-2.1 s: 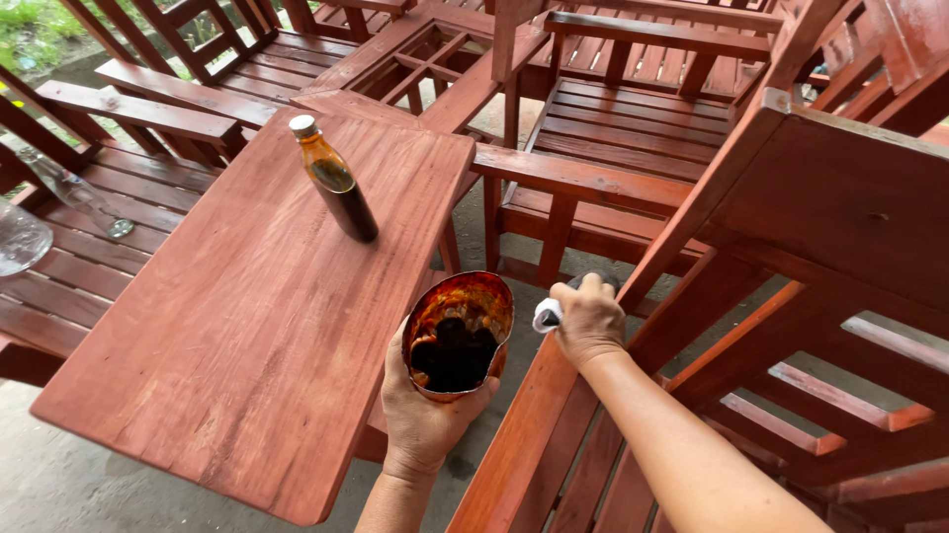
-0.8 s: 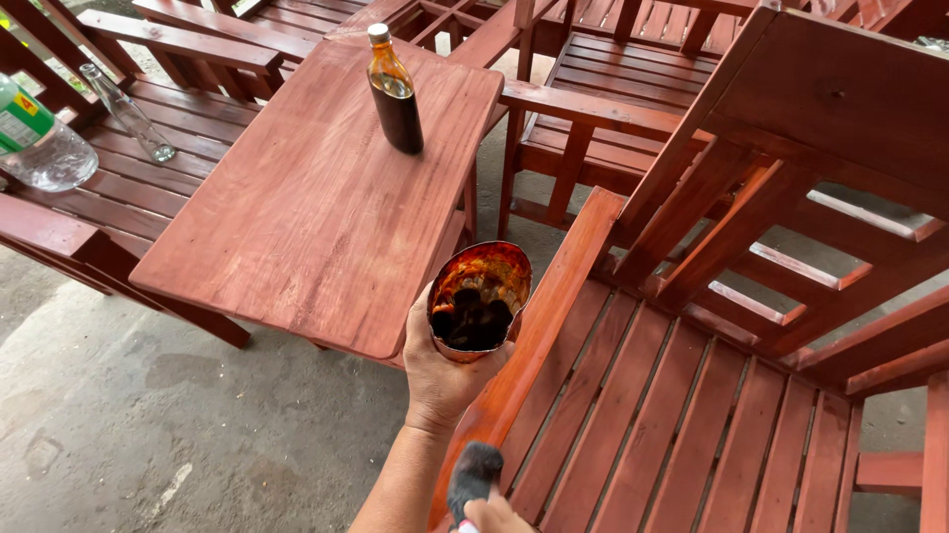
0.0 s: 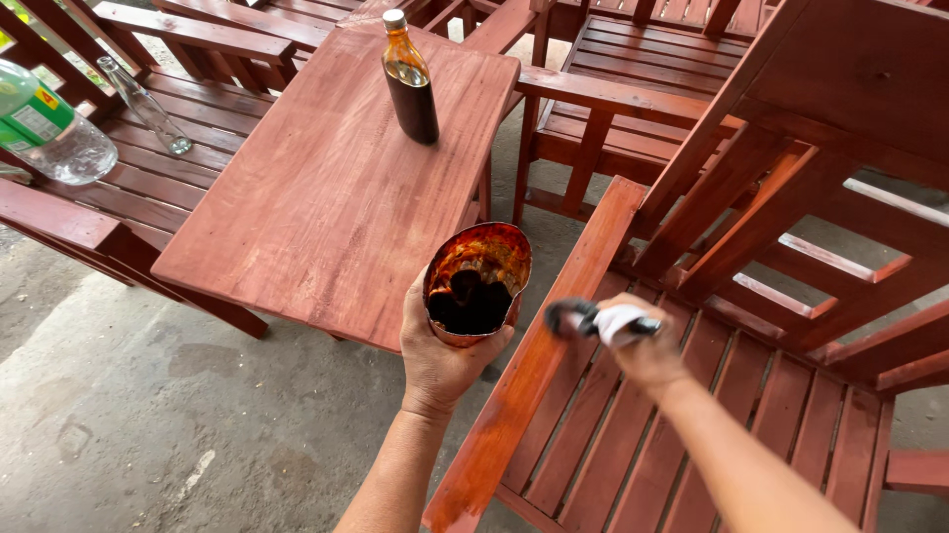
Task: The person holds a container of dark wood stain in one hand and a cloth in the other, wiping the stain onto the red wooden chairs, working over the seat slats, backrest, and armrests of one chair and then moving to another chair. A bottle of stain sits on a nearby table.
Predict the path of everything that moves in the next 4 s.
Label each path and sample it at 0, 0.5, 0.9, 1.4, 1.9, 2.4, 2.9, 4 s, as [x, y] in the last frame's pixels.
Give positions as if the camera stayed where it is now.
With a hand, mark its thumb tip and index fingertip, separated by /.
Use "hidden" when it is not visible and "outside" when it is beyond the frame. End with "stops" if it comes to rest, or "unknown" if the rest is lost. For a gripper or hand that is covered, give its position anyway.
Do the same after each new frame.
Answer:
open container of dark wood stain: [476, 283] [476, 282] [476, 274] [493, 245] [503, 243] [503, 248] [455, 314] [381, 364]
black and white cloth applicator: [601, 320] [550, 451] [506, 484] [613, 245] [630, 192] [598, 272] [518, 442] [532, 391]
left hand: [508, 329]/[447, 262] [508, 326]/[446, 261] [507, 317]/[446, 253] [525, 281]/[466, 225] [535, 277]/[477, 223] [537, 283]/[476, 228] [492, 354]/[416, 294] [426, 404]/[346, 352]
right hand: [594, 318]/[593, 317] [559, 449]/[550, 446] [514, 479]/[508, 475] [608, 251]/[610, 239] [621, 184]/[627, 187] [592, 285]/[593, 283] [507, 483]/[516, 468] [534, 385]/[534, 382]

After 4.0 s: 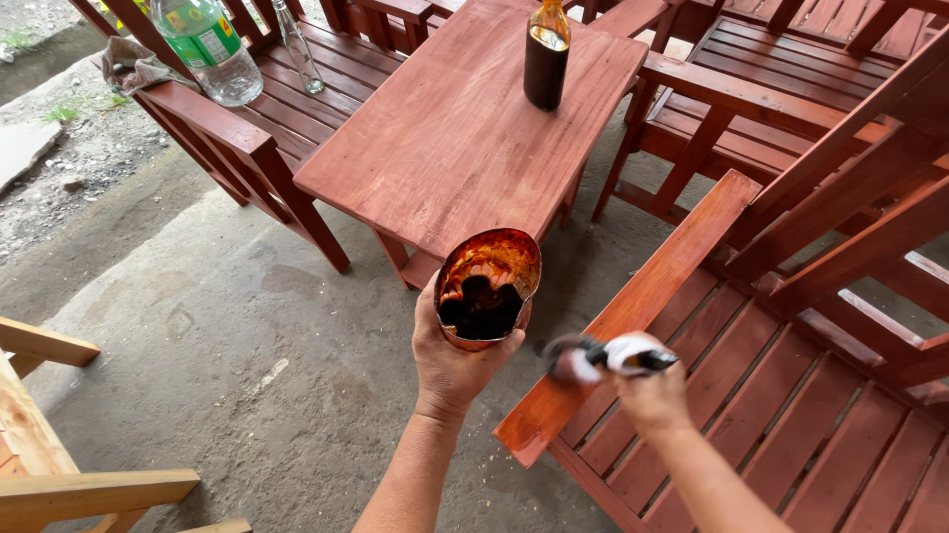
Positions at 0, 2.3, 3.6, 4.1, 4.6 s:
open container of dark wood stain: [486, 287] [516, 270] [576, 228] [622, 206] [631, 178]
black and white cloth applicator: [603, 358] [553, 433] [535, 444] [696, 258] [724, 207]
left hand: [519, 332]/[458, 270] [545, 314]/[489, 253] [602, 272]/[554, 208] [644, 247]/[595, 182] [649, 220]/[611, 156]
right hand: [606, 353]/[607, 350] [555, 444]/[556, 433] [556, 432]/[550, 435] [694, 256]/[694, 252] [722, 203]/[721, 199]

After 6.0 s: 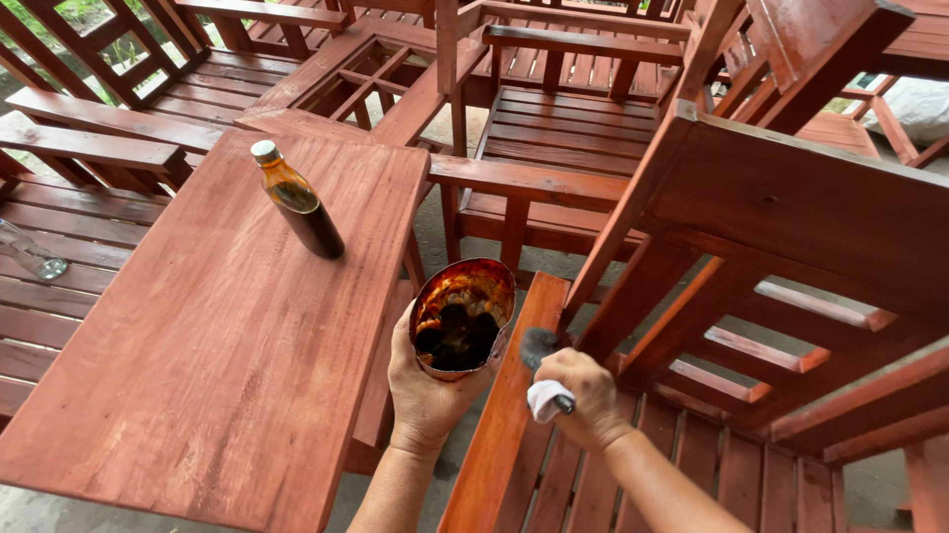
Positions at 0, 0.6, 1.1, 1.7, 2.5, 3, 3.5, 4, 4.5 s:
open container of dark wood stain: [461, 318] [460, 331] [415, 320] [420, 309] [435, 341] [368, 462] [353, 517] outside outside
black and white cloth applicator: [544, 376] outside [534, 322] [543, 280] [512, 448] outside outside outside outside
left hand: [496, 359]/[431, 296] [495, 376]/[428, 311] [448, 362]/[384, 299] [450, 349]/[391, 284] [473, 381]/[402, 322] [420, 500]/[325, 452] outside/[311, 506] outside/[394, 508] outside/[472, 504]
right hand: [535, 394]/[539, 389] outside/[500, 528] [530, 323]/[530, 318] [543, 282]/[544, 278] [501, 471]/[508, 463] outside outside outside outside

